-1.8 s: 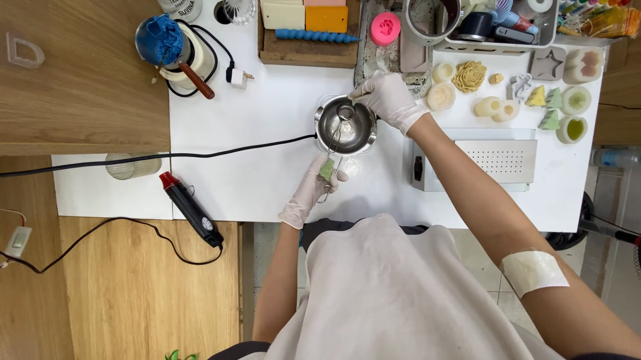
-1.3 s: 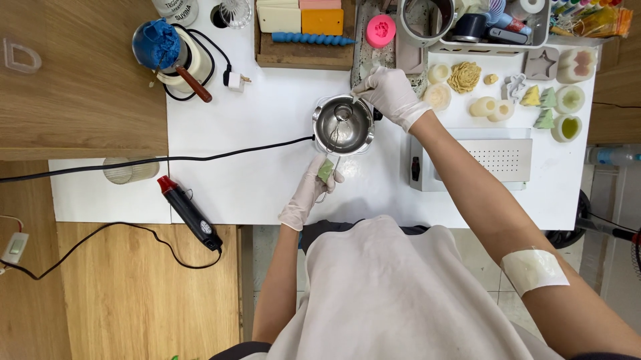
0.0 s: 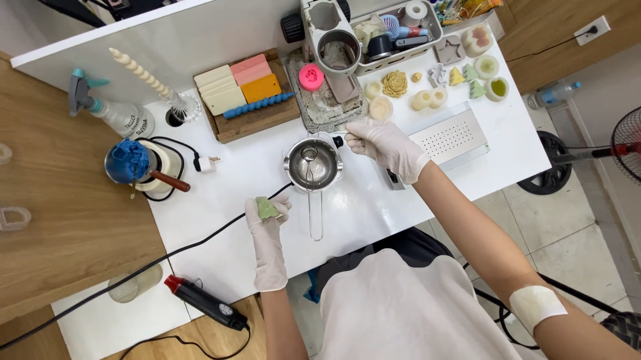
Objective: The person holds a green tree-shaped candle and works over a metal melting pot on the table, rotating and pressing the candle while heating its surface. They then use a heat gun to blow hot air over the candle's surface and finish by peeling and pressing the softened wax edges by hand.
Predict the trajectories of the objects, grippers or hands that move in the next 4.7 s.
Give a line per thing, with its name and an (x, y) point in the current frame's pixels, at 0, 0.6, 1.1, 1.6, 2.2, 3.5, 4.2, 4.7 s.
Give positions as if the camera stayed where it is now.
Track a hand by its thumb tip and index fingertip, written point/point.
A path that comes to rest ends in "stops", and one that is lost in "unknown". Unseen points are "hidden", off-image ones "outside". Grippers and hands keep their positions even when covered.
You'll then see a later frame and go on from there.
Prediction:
green tree-shaped candle: (266, 208) (285, 204) (314, 217) (317, 219) (296, 214) (281, 211) (342, 217) (412, 180)
small folded white paper scrap: (340, 133) (340, 147) hidden hidden hidden (340, 124) (447, 141) (456, 136)
left hand: (250, 203)/(279, 211) (271, 189)/(290, 184) (320, 207)/(308, 208) (318, 207)/(312, 210) (293, 204)/(290, 208) (288, 203)/(283, 206) (359, 200)/(368, 189) (453, 155)/(467, 141)
right hand: (349, 126)/(348, 130) (345, 147)/(343, 145) (319, 133)/(327, 134) (322, 125)/(329, 128) (312, 146)/(309, 140) (347, 120)/(347, 126) (472, 138)/(465, 134) (476, 138)/(472, 129)

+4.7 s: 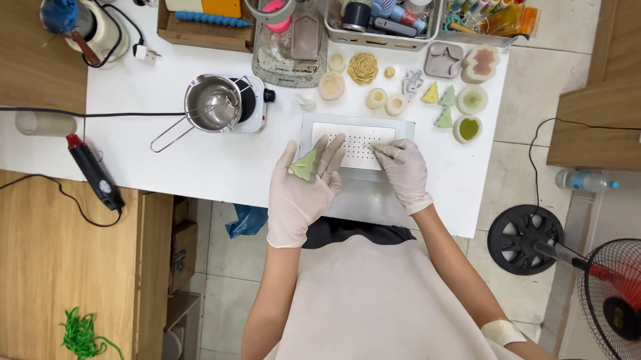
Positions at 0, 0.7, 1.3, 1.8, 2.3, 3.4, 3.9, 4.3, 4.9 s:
green tree-shaped candle: (304, 167) (332, 183) (255, 221) (191, 174) (192, 172) (192, 172) (180, 178) (169, 182) (169, 182)
black heat gun with red nozzle: (95, 173) (95, 173) (95, 173) (78, 189) (89, 199) (157, 229) (178, 225) (181, 212) (178, 210)
small folded white paper scrap: (374, 148) (385, 160) stops
left hand: (291, 146)/(322, 141) (309, 170)/(340, 165) (185, 245)/(213, 237) (78, 207)/(81, 208) (90, 198)/(90, 196) (158, 187)/(152, 164) (166, 184)/(171, 168) (160, 185)/(160, 170) (159, 187)/(161, 172)
right hand: (377, 155)/(377, 144) (330, 208)/(328, 160) (215, 253)/(200, 216) (150, 194)/(139, 168) (136, 228)/(128, 199) (145, 257)/(159, 219) (171, 252)/(180, 210) (179, 236)/(183, 202) (178, 234)/(179, 201)

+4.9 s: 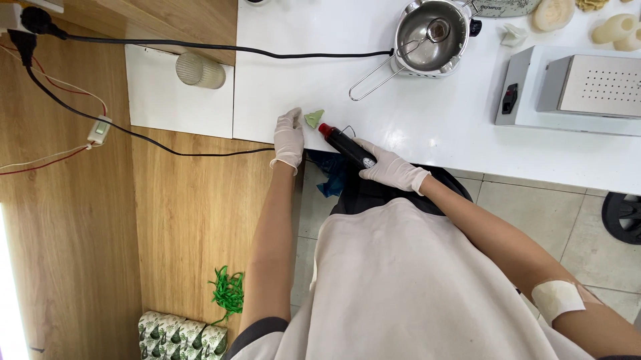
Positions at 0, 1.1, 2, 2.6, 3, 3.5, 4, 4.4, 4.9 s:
left hand: (298, 126)/(300, 110) (292, 131)/(297, 112) (293, 132)/(296, 114) (294, 131)/(298, 115) (295, 130)/(298, 115) (295, 132)/(298, 114) (296, 132)/(297, 116) (304, 127)/(300, 113) (316, 133)/(301, 113)

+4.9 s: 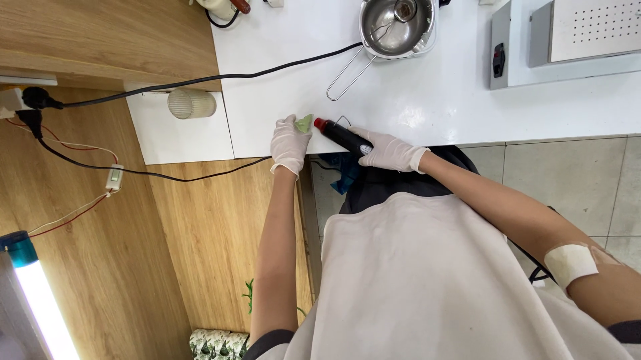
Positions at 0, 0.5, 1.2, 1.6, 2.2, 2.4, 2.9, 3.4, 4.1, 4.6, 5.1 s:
left hand: (310, 134)/(293, 117) (308, 127)/(295, 116) (296, 134)/(287, 108) (296, 135)/(296, 116) (289, 125)/(303, 96) (287, 132)/(291, 108) (291, 134)/(298, 116) (301, 131)/(297, 114) (312, 139)/(295, 114) (300, 128)/(297, 115) (299, 126)/(298, 116)

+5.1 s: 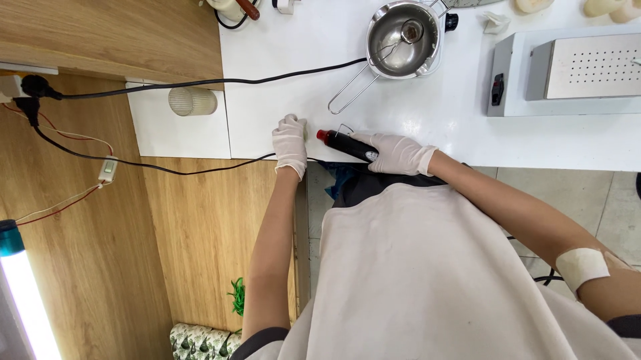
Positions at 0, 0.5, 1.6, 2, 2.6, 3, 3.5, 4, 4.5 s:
green tree-shaped candle: (303, 131) (297, 130) (294, 137) (277, 158) stops
black heat gun with red nozzle: (353, 147) (346, 151) (341, 144) (340, 155) (313, 195) (272, 205) (256, 217) (238, 248) (236, 246)
left hand: (301, 130)/(301, 120) (291, 142)/(285, 121) (296, 146)/(281, 120) (298, 154)/(274, 133) (313, 180)/(314, 188) (267, 195)/(261, 211) (248, 208)/(252, 211) (231, 238)/(228, 257) (309, 161)/(282, 146)
right hand: (372, 170)/(350, 134) (367, 167)/(343, 137) (356, 162)/(340, 129) (353, 174)/(341, 139) (328, 236)/(303, 190) (302, 248)/(289, 190) (515, 86)/(504, 76) (513, 25)/outside (501, 51)/(498, 44)

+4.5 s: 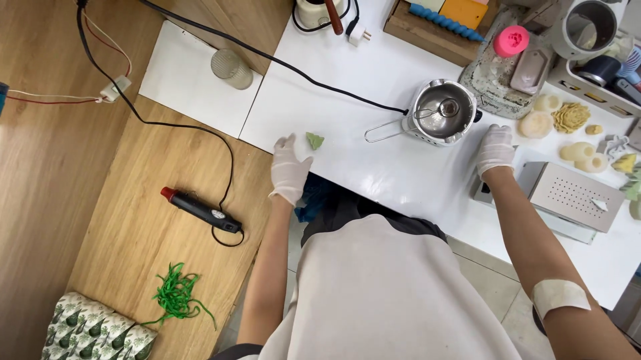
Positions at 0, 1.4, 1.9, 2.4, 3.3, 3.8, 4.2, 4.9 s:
green tree-shaped candle: (314, 141) (253, 190) (313, 158) (332, 161) (360, 165) (378, 195) (393, 202) (388, 242)
crumpled white tissue: hidden (306, 171) (329, 150) (340, 148) (380, 141) (396, 147) (402, 160) (403, 189)
left hand: (311, 158)/(292, 133) (254, 196)/(249, 193) (301, 150)/(320, 152) (326, 149)/(331, 144) (327, 123)/(352, 136) (295, 125)/(357, 135) (349, 137)/(355, 138) (317, 155)/(351, 149)
right hand: (492, 140)/(492, 133) (305, 169)/(310, 173) (336, 150)/(330, 142) (342, 146)/(338, 133) (375, 131)/(378, 102) (384, 136)/(387, 103) (379, 140)/(384, 121) (368, 163)/(386, 158)

